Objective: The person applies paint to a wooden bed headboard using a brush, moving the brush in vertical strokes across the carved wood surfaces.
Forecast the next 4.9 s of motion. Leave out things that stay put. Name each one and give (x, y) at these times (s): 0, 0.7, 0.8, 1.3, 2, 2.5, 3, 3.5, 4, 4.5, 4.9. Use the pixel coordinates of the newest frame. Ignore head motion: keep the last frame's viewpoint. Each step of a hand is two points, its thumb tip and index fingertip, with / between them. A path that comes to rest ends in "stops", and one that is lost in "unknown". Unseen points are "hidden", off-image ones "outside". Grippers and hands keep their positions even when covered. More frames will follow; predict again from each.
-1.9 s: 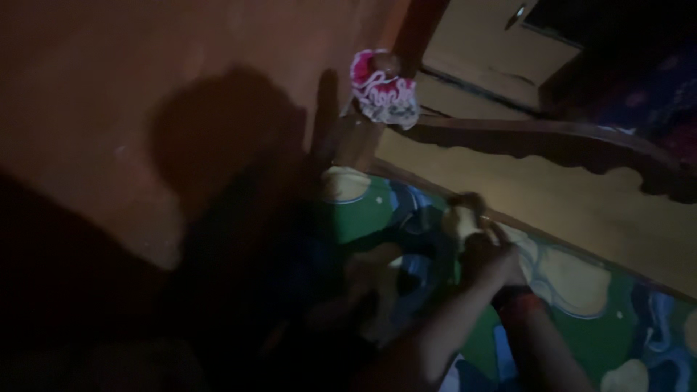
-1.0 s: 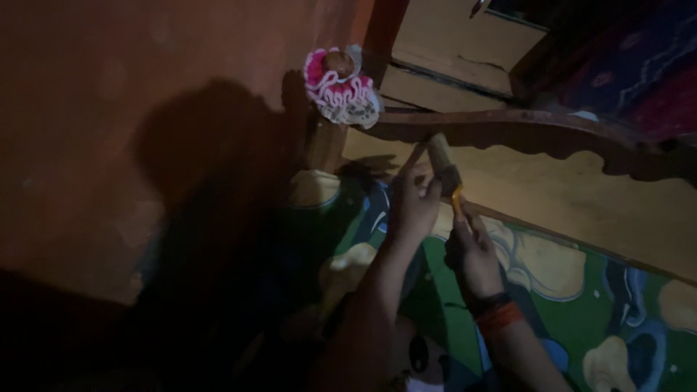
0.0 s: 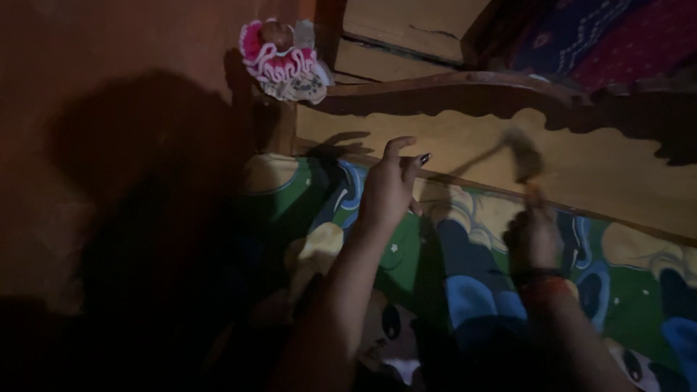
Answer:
paintbrush with orange handle: (528, 174) (526, 171) (558, 182) (466, 215) (603, 171) (612, 175) (593, 171) (645, 185) (679, 191) (546, 183) (651, 207)
left hand: (420, 161)/(412, 144) (422, 178)/(417, 145) (430, 181)/(426, 147) (466, 258)/(458, 222) (484, 251)/(487, 206) (527, 250)/(542, 215) (532, 140)/(540, 82) (545, 133)/(546, 84) (543, 149)/(549, 77) (500, 130)/(514, 80) (505, 151)/(518, 83)
right hand: (528, 198)/(528, 186) (527, 198)/(524, 183) (556, 214)/(559, 193) (477, 244)/(479, 226) (601, 216)/(605, 188) (609, 224)/(619, 198) (582, 211)/(592, 190) (622, 222)/(628, 210) (648, 218)/(648, 208) (552, 221)/(549, 209) (634, 231)/(640, 217)

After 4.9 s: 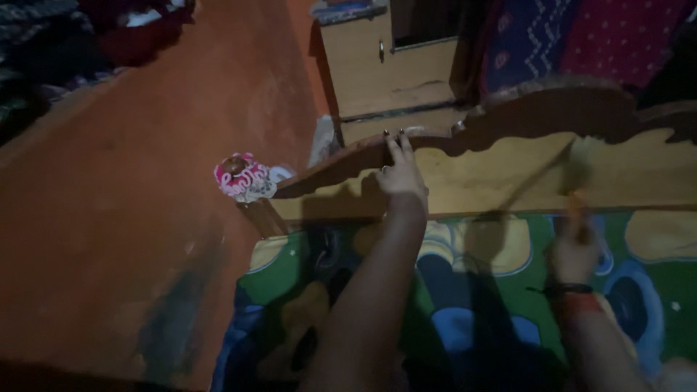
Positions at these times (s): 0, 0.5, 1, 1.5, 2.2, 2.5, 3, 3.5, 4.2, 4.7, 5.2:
paintbrush with orange handle: (575, 187) (601, 199) (484, 202) (471, 201) (464, 197) (596, 192) (549, 178) (470, 185) (441, 198) (425, 206) (433, 203)
left hand: (416, 182)/(398, 131) (409, 186)/(398, 135) (401, 192)/(395, 143) (403, 188)/(395, 140) (434, 198)/(395, 135) (429, 199)/(399, 133) (422, 192)/(398, 133) (412, 223)/(417, 165) (453, 261)/(472, 225) (466, 266)/(481, 238) (469, 260)/(480, 240)
right hand: (567, 215)/(574, 199) (580, 222)/(576, 220) (496, 234)/(497, 231) (489, 232)/(494, 215) (486, 228)/(487, 219) (585, 215)/(576, 215) (546, 211)/(544, 210) (484, 222)/(476, 213) (459, 225)/(459, 208) (450, 231)/(446, 213) (448, 230)/(449, 208)

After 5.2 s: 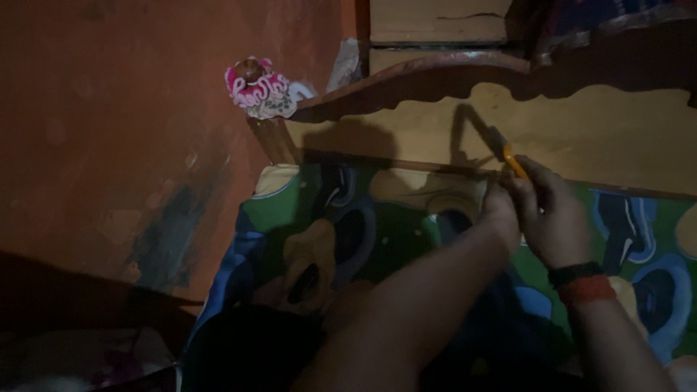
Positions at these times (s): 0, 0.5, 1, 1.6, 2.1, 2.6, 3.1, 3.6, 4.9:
paintbrush with orange handle: (502, 148) (553, 135) (623, 157) (603, 161) (502, 174) (558, 170) (655, 184) (570, 172) (549, 175)
left hand: (517, 223)/(533, 203) (513, 200)/(530, 185) (489, 106)/(499, 49) (505, 94)/(505, 59) (506, 87)/(508, 63) (511, 89)/(512, 62) (505, 91)/(510, 59) (505, 99)/(511, 62) (505, 103)/(518, 62)
right hand: (514, 184)/(520, 158) (560, 175)/(565, 156) (593, 192)/(608, 177) (579, 198)/(583, 186) (515, 204)/(514, 189) (561, 205)/(557, 191) (645, 193)/(623, 207) (577, 198)/(562, 202) (561, 199)/(554, 196)

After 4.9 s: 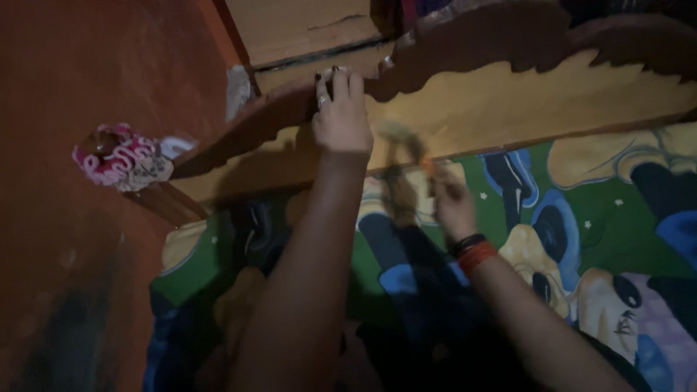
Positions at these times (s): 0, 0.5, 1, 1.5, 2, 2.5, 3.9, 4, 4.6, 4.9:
paintbrush with orange handle: (421, 159) (406, 170) (509, 152) (465, 159) (408, 183) (408, 180) (514, 130) (542, 132) (539, 130) (417, 152)
right hand: (436, 178)/(433, 176) (428, 193)/(425, 195) (498, 173)/(495, 167) (468, 180)/(464, 184) (435, 198)/(426, 196) (441, 192)/(430, 192) (518, 155)/(508, 158) (540, 153)/(533, 155) (536, 149)/(530, 145) (445, 173)/(440, 162)

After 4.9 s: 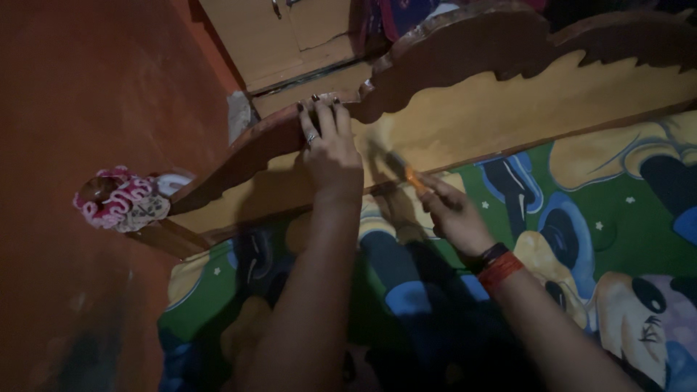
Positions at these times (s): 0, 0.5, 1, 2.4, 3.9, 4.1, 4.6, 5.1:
paintbrush with orange handle: (402, 170) (491, 137) (521, 119) (522, 122) (497, 110) (386, 147) (474, 125) (539, 112)
right hand: (432, 189)/(427, 176) (490, 161)/(488, 155) (516, 149)/(512, 143) (514, 143)/(508, 136) (490, 145)/(498, 124) (416, 180)/(417, 158) (475, 160)/(479, 146) (536, 141)/(536, 132)

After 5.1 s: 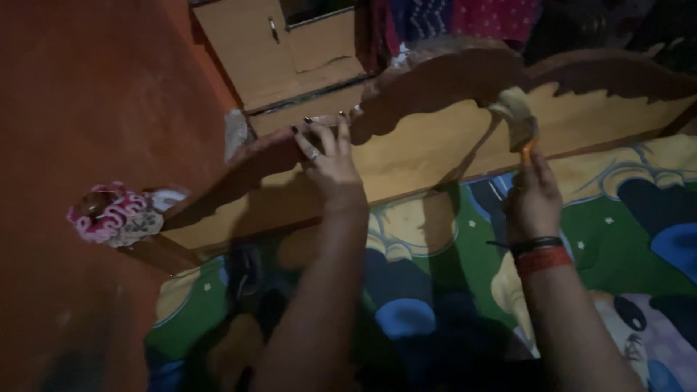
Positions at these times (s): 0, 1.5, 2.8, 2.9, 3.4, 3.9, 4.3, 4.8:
paintbrush with orange handle: (524, 136) (442, 168) (408, 187) (386, 189) (441, 169) (501, 152) (422, 169) (421, 173)
left hand: (335, 158)/(338, 114) (337, 173)/(342, 116) (350, 177)/(343, 118) (346, 170)/(344, 117) (345, 171)/(344, 118) (340, 165)/(342, 118) (356, 163)/(345, 115) (396, 148)/(369, 85)
right hand: (522, 162)/(521, 154) (452, 196)/(454, 183) (433, 203)/(432, 190) (422, 216)/(417, 200) (451, 197)/(454, 189) (494, 181)/(493, 168) (447, 196)/(445, 176) (446, 200)/(441, 181)

